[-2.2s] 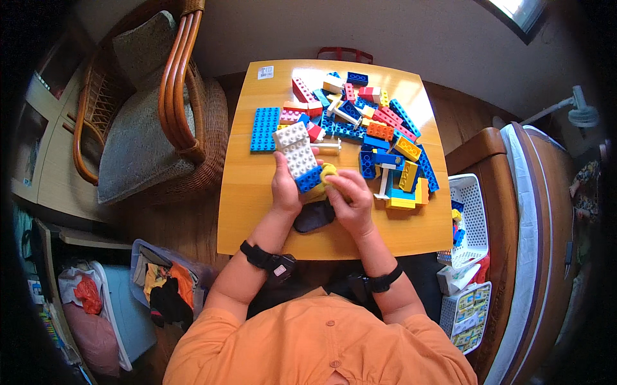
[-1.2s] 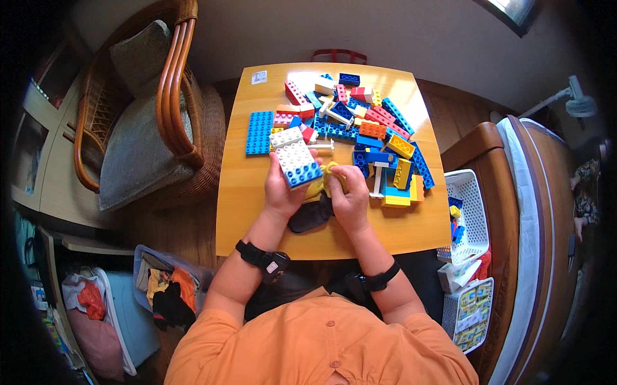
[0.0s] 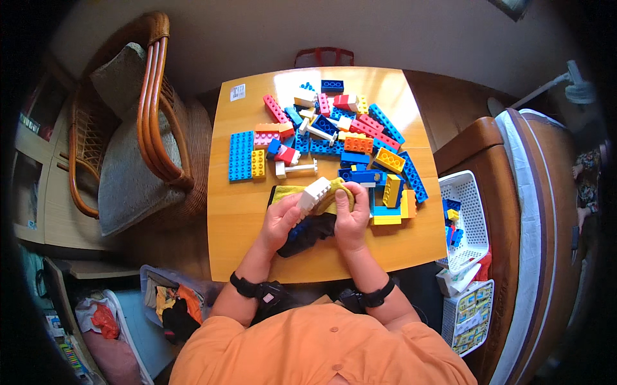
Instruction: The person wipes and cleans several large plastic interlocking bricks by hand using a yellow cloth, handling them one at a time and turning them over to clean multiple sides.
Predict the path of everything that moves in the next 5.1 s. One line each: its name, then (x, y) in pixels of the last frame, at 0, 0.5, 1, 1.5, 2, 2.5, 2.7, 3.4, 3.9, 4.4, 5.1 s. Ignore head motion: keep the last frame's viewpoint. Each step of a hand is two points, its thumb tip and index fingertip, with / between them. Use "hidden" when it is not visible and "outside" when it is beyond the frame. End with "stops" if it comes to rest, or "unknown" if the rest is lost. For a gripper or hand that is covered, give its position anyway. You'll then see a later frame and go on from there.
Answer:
white and blue brick assembly: (308, 202) (301, 204) (308, 201) (301, 194) (301, 195) (303, 204) (297, 197) (301, 198) (298, 195) (299, 194) (296, 188)
yellow and dark grey cloth: (323, 208) (325, 205) (322, 213) (315, 214) (317, 205) (325, 204) (319, 201) (318, 205) (315, 202) (314, 204) (301, 207)
left hand: (294, 206)/(309, 196) (302, 218)/(301, 197) (304, 217)/(306, 196) (310, 207)/(298, 180) (289, 197)/(304, 184) (285, 188)/(313, 189) (277, 184)/(304, 181) (285, 188)/(310, 185) (279, 185)/(305, 181) (281, 185)/(303, 180) (275, 185)/(301, 179)
right hand: (336, 194)/(341, 187) (330, 201)/(336, 192) (335, 191)/(335, 184) (327, 200)/(333, 192) (334, 188)/(337, 183) (326, 194)/(331, 177) (318, 200)/(322, 185) (328, 192)/(331, 185) (318, 194)/(319, 185) (314, 201)/(315, 192) (304, 211)/(302, 204)

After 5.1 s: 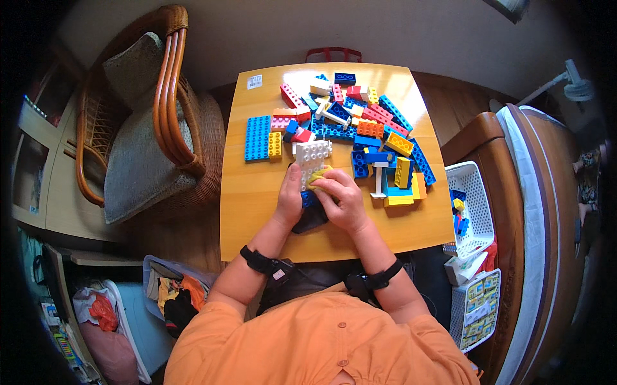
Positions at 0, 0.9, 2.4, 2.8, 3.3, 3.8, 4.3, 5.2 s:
white and blue brick assembly: (310, 168) (294, 162) (293, 163) (315, 177) (298, 168) (285, 159) (293, 155) (324, 179)
yellow and dark grey cloth: (316, 185) (312, 185) (312, 192) (335, 189) (318, 196) (312, 195) (314, 195) (335, 196)
left hand: (290, 165)/(315, 161) (271, 161)/(298, 151) (266, 161)/(295, 150) (297, 164)/(312, 159) (289, 161)/(294, 153) (277, 160)/(281, 150) (291, 168)/(291, 154) (308, 181)/(323, 171)
right hand: (318, 190)/(317, 182) (311, 196)/(310, 188) (316, 190)/(316, 184) (340, 174)/(341, 167) (323, 191)/(323, 183) (323, 186)/(324, 178) (324, 183)/(326, 176) (348, 173)/(355, 162)

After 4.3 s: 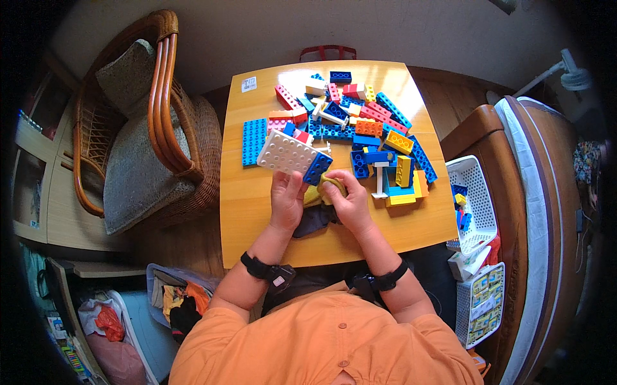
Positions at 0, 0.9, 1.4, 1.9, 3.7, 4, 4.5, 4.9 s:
white and blue brick assembly: (293, 158) (326, 182) (325, 199) (323, 200) (312, 189) (316, 192) (311, 188) (310, 186)
yellow and dark grey cloth: (315, 198) (339, 199) (347, 183) (343, 181) (328, 182) stops
left hand: (291, 172)/(291, 156) (310, 184)/(324, 173) (313, 188)/(336, 175) (324, 191)/(331, 174) (294, 171)/(309, 154) (297, 174)/(310, 153) (289, 172)/(302, 151) (287, 170)/(300, 150)
right hand: (326, 185)/(327, 178) (350, 174)/(356, 163) (344, 173)/(349, 166) (343, 173)/(350, 162) (327, 186)/(327, 177) (327, 189)/(327, 181) (326, 190)/(326, 184) (326, 192)/(325, 187)

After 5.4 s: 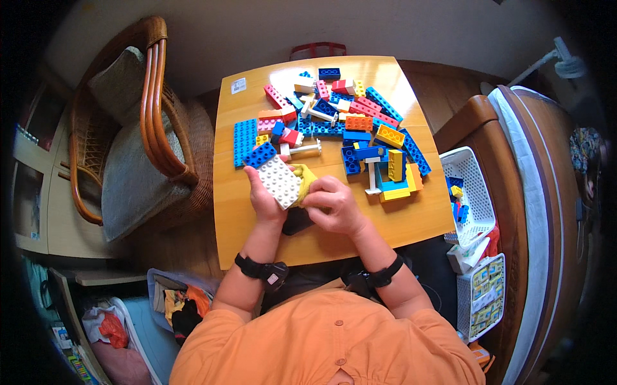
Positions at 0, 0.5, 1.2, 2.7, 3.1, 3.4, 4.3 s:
white and blue brick assembly: (274, 176) (295, 174) (471, 206) (464, 209) stops
yellow and dark grey cloth: (302, 189) (320, 215) (320, 215) (308, 194) (290, 179) (317, 177) (325, 188)
long blue brick: (415, 153) (415, 153) (415, 153) (293, 171) (299, 178) (304, 182) (299, 179)
left hand: (242, 168)/(279, 157) (263, 169)/(293, 150) (316, 181)/(325, 169) (286, 164)/(298, 158) (286, 164)/(302, 162) (295, 166)/(308, 170) (304, 179)/(305, 160)
right hand: (310, 209)/(306, 207) (294, 211)/(302, 172) (463, 212)/(474, 209) (330, 190)/(337, 179) (296, 179)/(300, 166) (313, 169)/(320, 158) (325, 163)/(329, 157)

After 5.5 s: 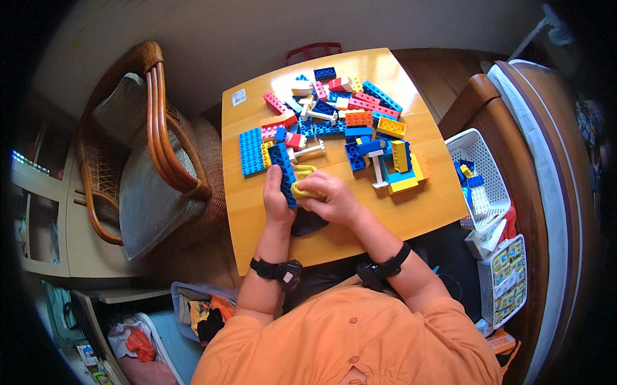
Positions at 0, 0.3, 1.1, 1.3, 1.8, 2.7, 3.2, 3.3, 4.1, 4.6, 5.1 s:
yellow and dark grey cloth: (306, 191) (302, 193) (317, 188) (321, 186) (316, 184) (316, 189) (311, 191) (306, 191) (308, 190) (307, 192) (301, 191)
long blue brick: (285, 175) (277, 175) (306, 186) (307, 186) (308, 184) (300, 180) (294, 178) (297, 178) (291, 177) (285, 176) (282, 174)
left hand: (271, 167)/(284, 159) (260, 168)/(274, 158) (301, 171)/(313, 165) (302, 173)/(314, 169) (297, 171)/(312, 168) (289, 171)/(301, 167) (283, 169)/(299, 169) (282, 168)/(297, 167) (281, 166)/(296, 168) (270, 166)/(287, 161) (262, 168)/(280, 157)
right hand: (302, 198)/(302, 184) (301, 208)/(298, 197) (316, 178)/(317, 166) (322, 173)/(323, 163) (323, 181)/(318, 170) (325, 180)/(320, 170) (320, 187)/(314, 177) (312, 195)/(306, 187) (314, 196)/(308, 190) (312, 199)/(307, 191) (304, 201)/(300, 196)

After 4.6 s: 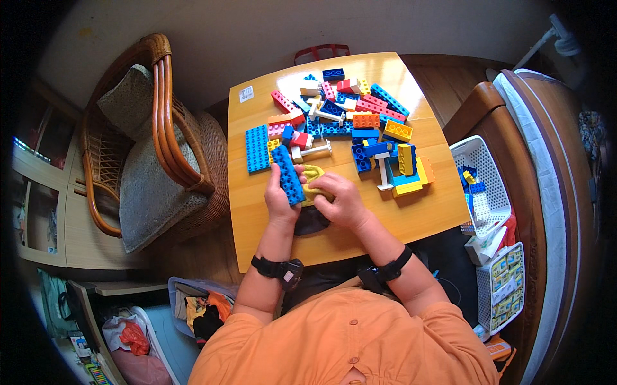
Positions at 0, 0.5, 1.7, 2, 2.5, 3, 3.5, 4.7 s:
yellow and dark grey cloth: (310, 192) (305, 191) (306, 192) (307, 192) (329, 189) (332, 187) (311, 193) (305, 193)
long blue brick: (288, 175) (285, 172) (291, 173) (294, 173) (311, 193) (312, 191) (295, 179) (284, 175)
left hand: (274, 164)/(291, 159) (266, 166)/(284, 156) (275, 163)/(288, 158) (282, 163)/(291, 159) (315, 189)/(320, 174) (307, 176)/(321, 170) (282, 163)/(301, 159) (266, 167)/(290, 158)
right hand: (315, 199)/(310, 191) (307, 201)/(304, 195) (305, 206)/(300, 197) (305, 202)/(303, 188) (334, 168)/(330, 162) (340, 164)/(331, 160) (309, 196)/(308, 183) (304, 202)/(303, 192)

